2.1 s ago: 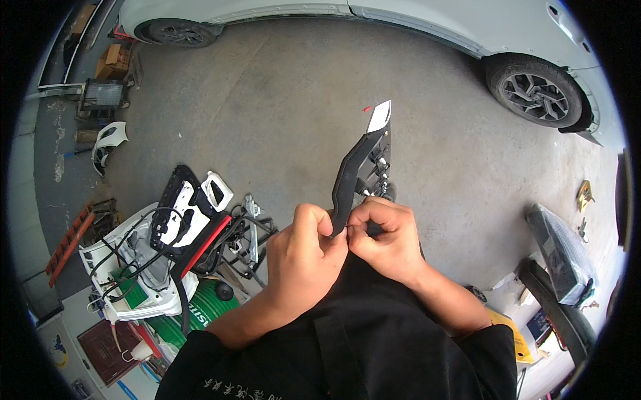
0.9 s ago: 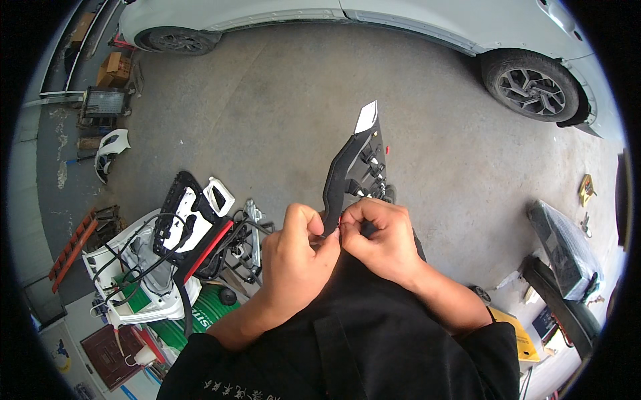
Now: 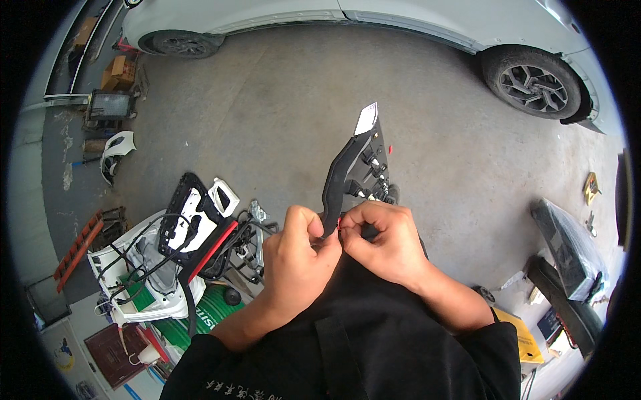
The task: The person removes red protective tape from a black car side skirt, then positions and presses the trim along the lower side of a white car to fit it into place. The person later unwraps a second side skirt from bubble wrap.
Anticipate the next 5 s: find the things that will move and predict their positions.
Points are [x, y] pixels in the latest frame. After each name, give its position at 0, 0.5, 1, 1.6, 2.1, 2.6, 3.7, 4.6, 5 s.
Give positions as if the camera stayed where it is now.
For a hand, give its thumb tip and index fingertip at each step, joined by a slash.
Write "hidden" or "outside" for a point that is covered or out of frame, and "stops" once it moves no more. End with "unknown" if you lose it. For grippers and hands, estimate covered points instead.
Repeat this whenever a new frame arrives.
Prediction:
black side skirt with chrome trim: [364, 170] [363, 170] [358, 170] [358, 167] [351, 165] [352, 163] [340, 165] [331, 147] [330, 146]
long red tape backing strip: [339, 223] [336, 224] [334, 225] [330, 221] [325, 219] [325, 214] [350, 201] [420, 218] [428, 221]
left hand: [332, 230]/[315, 228] [331, 232]/[315, 229] [327, 235]/[311, 230] [321, 228]/[306, 223] [319, 222]/[301, 217] [319, 220]/[302, 217] [293, 213]/[282, 186] [257, 166]/[266, 136] [261, 157]/[267, 138]
right hand: [347, 232]/[350, 226] [346, 232]/[348, 228] [344, 232]/[344, 230] [344, 225]/[344, 222] [339, 226]/[340, 222] [342, 224]/[341, 218] [375, 200]/[377, 200] [482, 238]/[476, 246] [496, 249]/[491, 248]

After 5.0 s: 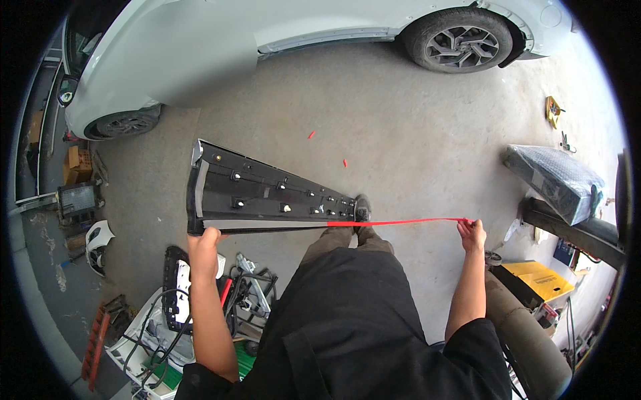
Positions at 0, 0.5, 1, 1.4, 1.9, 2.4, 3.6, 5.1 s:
black side skirt with chrome trim: [268, 198] [261, 195] [223, 184] [145, 185] [107, 206] [143, 185] [184, 199] [185, 109]
long red tape backing strip: [396, 222] [389, 213] [402, 208] [464, 218] [416, 209] stops
left hand: [213, 230]/[213, 211] [242, 222]/[246, 216] [148, 216]/[151, 220] [86, 244]/[90, 246] [64, 238]/[64, 236] [87, 224]/[89, 215] [174, 219]/[179, 211] [169, 125]/[177, 119]
right hand: [475, 219]/[469, 220] [465, 194]/[462, 195] [496, 205]/[491, 207] [570, 230]/[563, 233] [304, 198]/[299, 178] [249, 194]/[247, 186] [201, 190]/[207, 188] [213, 98]/[211, 94]

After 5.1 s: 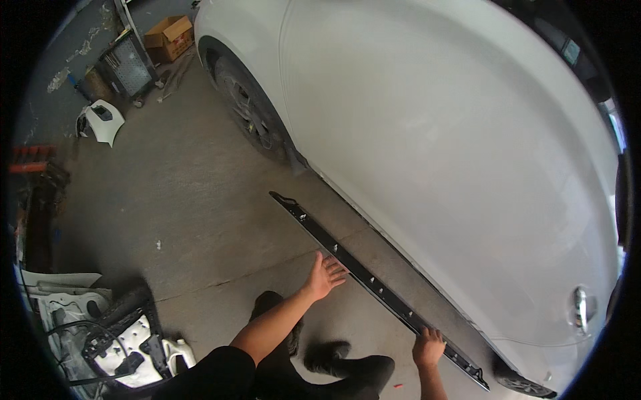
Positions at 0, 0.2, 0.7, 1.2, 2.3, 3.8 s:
black side skirt with chrome trim: [369, 281] [375, 271] [390, 247] [395, 249] [395, 245] [403, 259]
left hand: [319, 253]/[337, 260] [332, 237]/[351, 243] [370, 238]/[384, 239] [377, 240]/[384, 239] [381, 237]/[387, 234] [369, 230]/[379, 230]
right hand: [419, 338]/[422, 330] [426, 323]/[427, 317] [435, 301]/[438, 292] [435, 300]/[438, 292] [431, 289]/[436, 287] [420, 281]/[426, 281]

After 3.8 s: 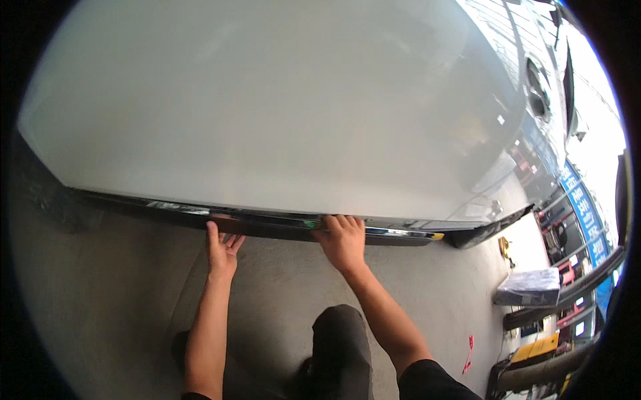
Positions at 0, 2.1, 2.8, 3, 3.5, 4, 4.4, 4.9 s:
black side skirt with chrome trim: [275, 226] [333, 229] [314, 223] [300, 222] [268, 220] [277, 226] [324, 234] [338, 228]
left hand: [208, 225]/[223, 218] [183, 214]/[201, 217] [198, 211]/[199, 215] [213, 211]/[198, 214] [223, 209]/[193, 222] [265, 222]/[208, 222] [255, 229]/[213, 236] [267, 223]/[218, 222]
right hand: [318, 232]/[326, 226] [413, 228]/[420, 222] [417, 226]/[420, 220] [419, 228]/[420, 224] [423, 229]/[419, 238] [419, 230]/[413, 237] [409, 229]/[404, 232] [410, 227]/[405, 232]

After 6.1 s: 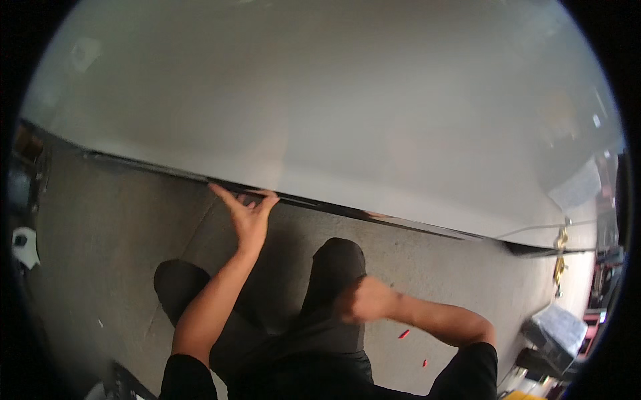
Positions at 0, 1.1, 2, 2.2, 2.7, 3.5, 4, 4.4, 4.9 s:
black side skirt with chrome trim: [301, 202] [230, 177] [313, 204] [317, 201] [325, 196] [326, 194] [331, 193] [335, 192] [307, 189]
left hand: [271, 197]/[215, 187] [218, 173]/[178, 170] [182, 171]/[172, 170] [170, 168]/[165, 165] [201, 169]/[174, 158] [335, 196]/[256, 177] unknown
right hand: [345, 313]/[351, 307] [260, 229]/[266, 223] [428, 245]/[436, 244] [454, 237]/[470, 230] [449, 219]/[467, 215] [408, 269]/[416, 270] [397, 292]/[406, 289] [422, 230]/[432, 235] [463, 227]/[477, 228]

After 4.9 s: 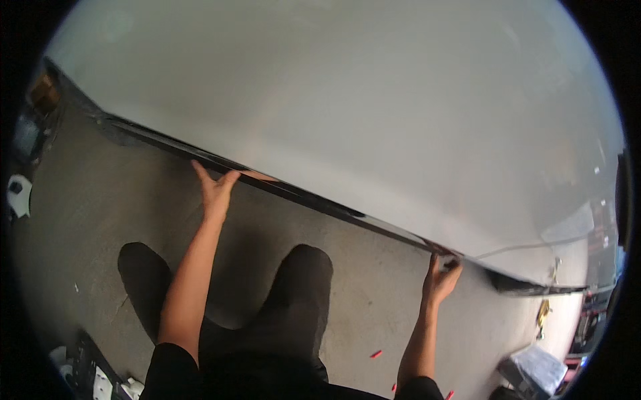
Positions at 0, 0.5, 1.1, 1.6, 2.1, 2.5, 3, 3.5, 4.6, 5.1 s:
black side skirt with chrome trim: [295, 194] [286, 189] [271, 175] [251, 158] [262, 161] [262, 157] [251, 152] [256, 148] [237, 147] [236, 135]
left hand: [236, 169]/[195, 161] [252, 173]/[202, 161] [246, 168]/[216, 163] [232, 155]/[236, 157] [209, 139]/[217, 143] [191, 133]/[207, 142] [197, 135]/[208, 145] [214, 138]/[220, 147] [203, 137]/[209, 143] [206, 133]/[206, 139]
right hand: [438, 254]/[452, 257] [317, 245]/[324, 242] [280, 217]/[287, 216] [244, 227]/[248, 222] [230, 238]/[234, 233] [230, 190]/[235, 184] [141, 209]/[141, 201] [157, 206]/[155, 201] [136, 203]/[140, 197] [131, 172]/[132, 168]

